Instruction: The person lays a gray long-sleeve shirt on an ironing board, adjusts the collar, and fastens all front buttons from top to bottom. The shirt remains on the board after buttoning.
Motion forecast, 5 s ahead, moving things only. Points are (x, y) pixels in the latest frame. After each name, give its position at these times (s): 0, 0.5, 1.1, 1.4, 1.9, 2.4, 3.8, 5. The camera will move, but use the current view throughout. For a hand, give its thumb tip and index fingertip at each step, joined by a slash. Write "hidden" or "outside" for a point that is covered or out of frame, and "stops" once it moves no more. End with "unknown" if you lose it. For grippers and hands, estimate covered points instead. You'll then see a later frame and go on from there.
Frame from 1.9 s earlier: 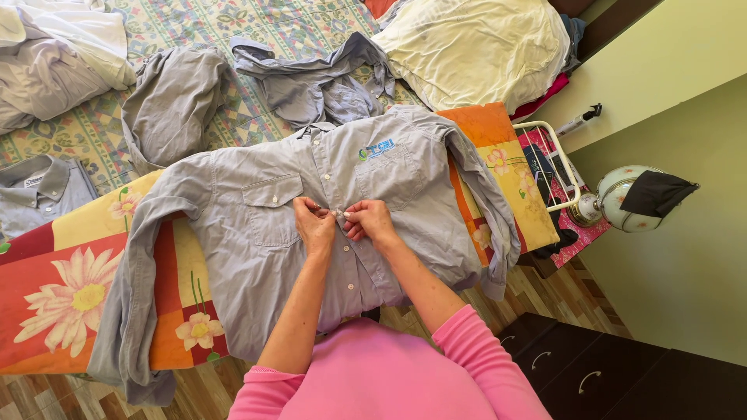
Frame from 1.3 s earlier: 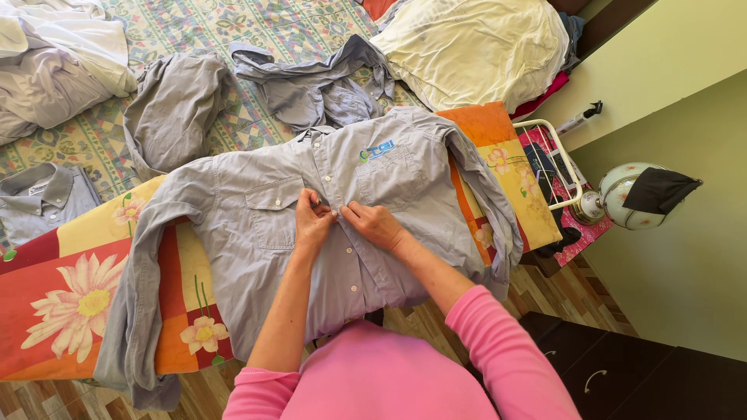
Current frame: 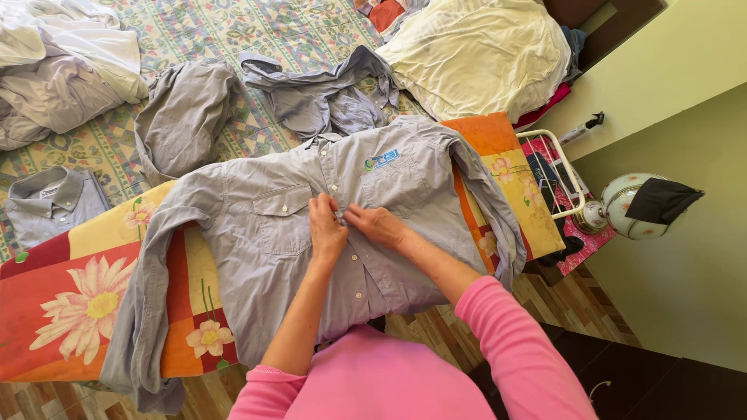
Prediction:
left hand: (334, 224)/(332, 211) (345, 224)/(340, 232) (347, 221)/(343, 223) (339, 223)/(342, 225) (340, 225)/(341, 230) (341, 225)/(342, 230) (351, 238)/(347, 241) (359, 255)/(357, 257)
right hand: (355, 222)/(352, 221) (353, 220)/(352, 218) (353, 222)/(353, 220) (353, 219)/(346, 218) (350, 221)/(345, 218) (349, 219)/(348, 218) (357, 262)/(361, 251) (368, 252)/(367, 253)

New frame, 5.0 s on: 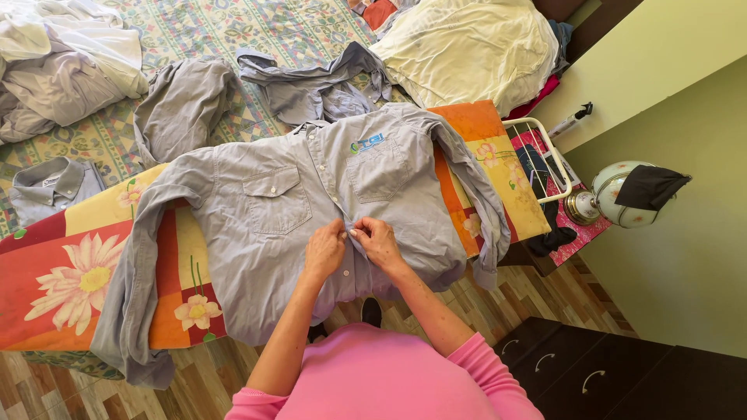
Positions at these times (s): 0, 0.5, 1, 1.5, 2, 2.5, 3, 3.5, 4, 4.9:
gray long-sleeve shirt with chest logo: (334, 216) (334, 215) (333, 216) (332, 217) (334, 217) (334, 218) (337, 217) (343, 218) (332, 198) (336, 196)
left hand: (343, 234)/(342, 237) (340, 236)/(341, 239) (338, 230)/(339, 243) (336, 232)/(334, 240) (333, 237)/(335, 240) (336, 238)/(334, 241) (237, 254)/(191, 245) (191, 235)/(193, 237) (233, 212)/(198, 208) (335, 211)/(334, 208)
right hand: (352, 232)/(352, 232) (350, 235)/(348, 234) (346, 239)/(346, 236) (346, 243)/(344, 239) (348, 242)/(348, 236) (353, 242)/(344, 238) (421, 209)/(451, 195) (446, 177)/(450, 176) (424, 167)/(446, 151) (359, 204)/(358, 201)

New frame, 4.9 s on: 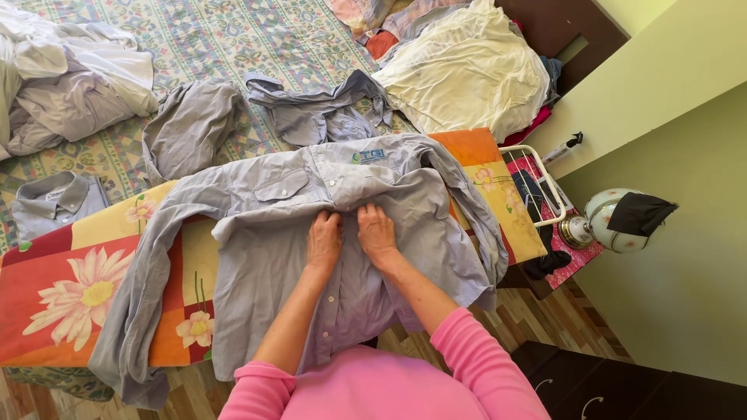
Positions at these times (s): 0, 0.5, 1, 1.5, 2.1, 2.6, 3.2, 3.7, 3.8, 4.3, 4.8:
left hand: (340, 229)/(339, 226) (336, 231)/(340, 224) (344, 239)/(341, 236) (340, 239)/(337, 237) (338, 243)/(339, 239) (343, 237)/(336, 239) (341, 239)/(336, 239) (341, 238)/(334, 237) (341, 239)/(333, 236) (341, 247)/(323, 240) (343, 230)/(334, 232)
right hand: (363, 222)/(362, 219) (356, 236)/(357, 229) (351, 237)/(350, 233) (351, 241)/(350, 238) (354, 237)/(349, 239) (344, 247)/(347, 242) (352, 239)/(352, 237) (346, 245)/(343, 241) (349, 243)/(344, 242) (346, 235)/(349, 239) (388, 216)/(406, 205)

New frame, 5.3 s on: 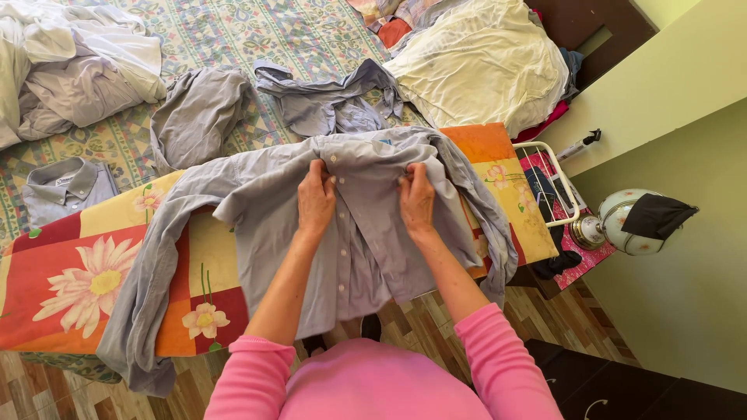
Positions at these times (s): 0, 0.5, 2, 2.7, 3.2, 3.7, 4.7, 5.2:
left hand: (332, 178)/(327, 168) (319, 234)/(316, 213) (349, 225)/(346, 222) (346, 224)/(344, 220) (352, 220)/(342, 220) (341, 224)/(330, 221) stops
right hand: (405, 178)/(407, 172) (381, 214)/(385, 195) (357, 220)/(360, 220) (354, 226)/(353, 223) stops

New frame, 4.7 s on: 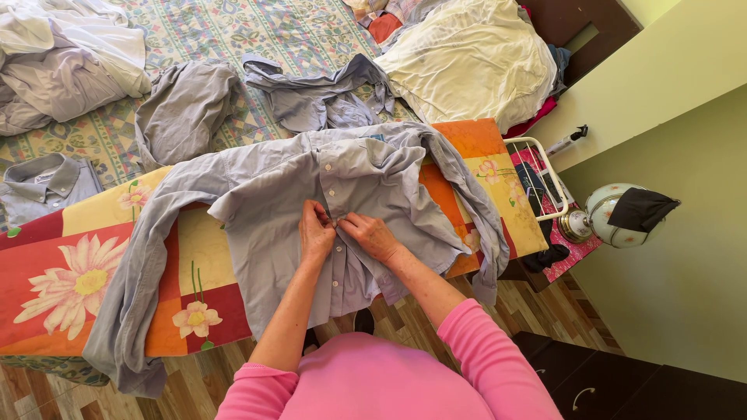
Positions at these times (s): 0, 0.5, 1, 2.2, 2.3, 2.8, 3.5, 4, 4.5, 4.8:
left hand: (330, 223)/(322, 213) (331, 223)/(327, 213) (329, 219)/(324, 209) (328, 219)/(319, 204) (330, 222)/(321, 206) (335, 252)/(337, 240) (344, 255)/(334, 248) (348, 256)/(336, 250) stops
right hand: (348, 226)/(340, 222) (347, 222)/(344, 224) (351, 225)/(346, 225) (357, 223)/(351, 217) (357, 225)/(353, 218) (367, 249)/(366, 246) (359, 257)/(359, 254) (359, 261)/(357, 258) (360, 257)/(355, 263) (356, 266)/(355, 261)

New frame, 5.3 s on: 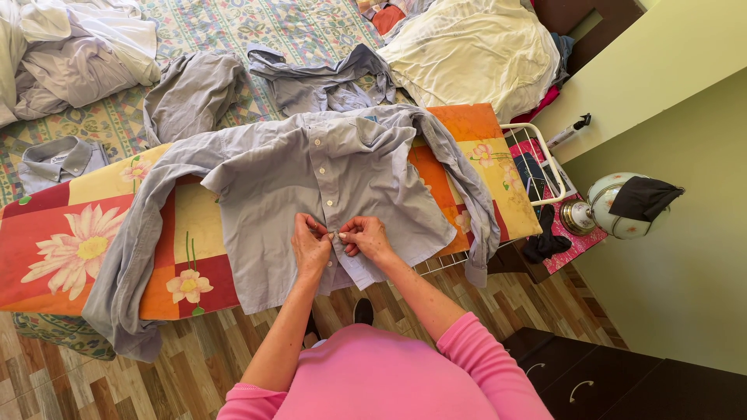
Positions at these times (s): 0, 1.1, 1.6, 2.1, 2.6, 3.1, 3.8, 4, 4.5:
left hand: (329, 237)/(314, 227) (329, 237)/(323, 222) (325, 236)/(324, 223) (313, 234)/(310, 220) (221, 192)/(195, 185) (313, 224)/(302, 204) (325, 237)/(322, 222) (325, 236)/(320, 220) (333, 237)/(324, 223)
right hand: (342, 237)/(341, 233) (344, 237)/(340, 237) (339, 237)/(342, 237) (354, 219)/(346, 212) (430, 149)/(430, 157) (357, 211)/(358, 206) (347, 227)/(350, 226) (348, 228)/(351, 230) (344, 230)/(345, 228)

